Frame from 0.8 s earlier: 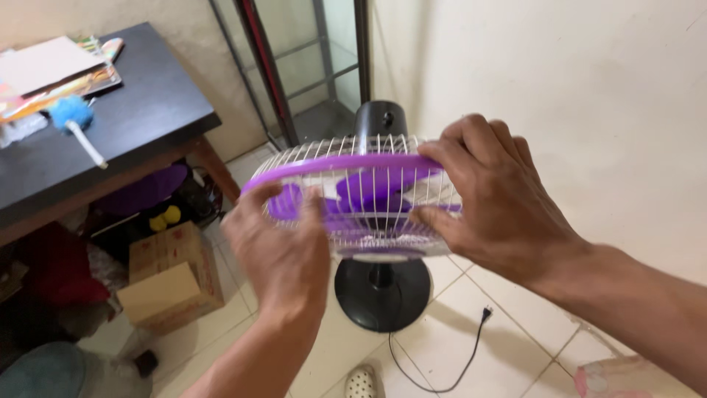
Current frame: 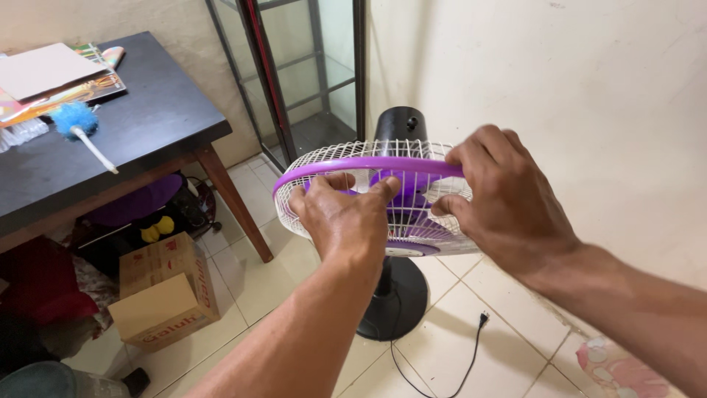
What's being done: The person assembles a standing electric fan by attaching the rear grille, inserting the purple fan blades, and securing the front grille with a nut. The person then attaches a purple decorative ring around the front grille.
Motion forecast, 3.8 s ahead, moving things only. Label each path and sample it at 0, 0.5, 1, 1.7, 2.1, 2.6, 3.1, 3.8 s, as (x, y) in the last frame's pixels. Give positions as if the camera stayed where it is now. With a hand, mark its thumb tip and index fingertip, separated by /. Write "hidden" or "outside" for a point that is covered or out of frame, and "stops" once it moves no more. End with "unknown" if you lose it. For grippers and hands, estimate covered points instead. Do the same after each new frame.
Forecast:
white wire front grille with purple ring: (400, 212) (404, 201) (392, 212) (411, 213) (408, 201) (419, 231) (425, 282) outside
left hand: (393, 179)/(353, 186) (381, 168)/(348, 187) (342, 184)/(316, 193) (344, 232)/(333, 171) (367, 209)/(346, 183) (376, 166)/(384, 137) (424, 307)/(408, 293) outside
right hand: (435, 210)/(452, 174) (439, 215)/(471, 180) (465, 240)/(510, 182) (467, 185)/(508, 198) (460, 181)/(507, 199) (464, 215)/(495, 212) (494, 272)/(511, 269) (525, 365)/(533, 359)

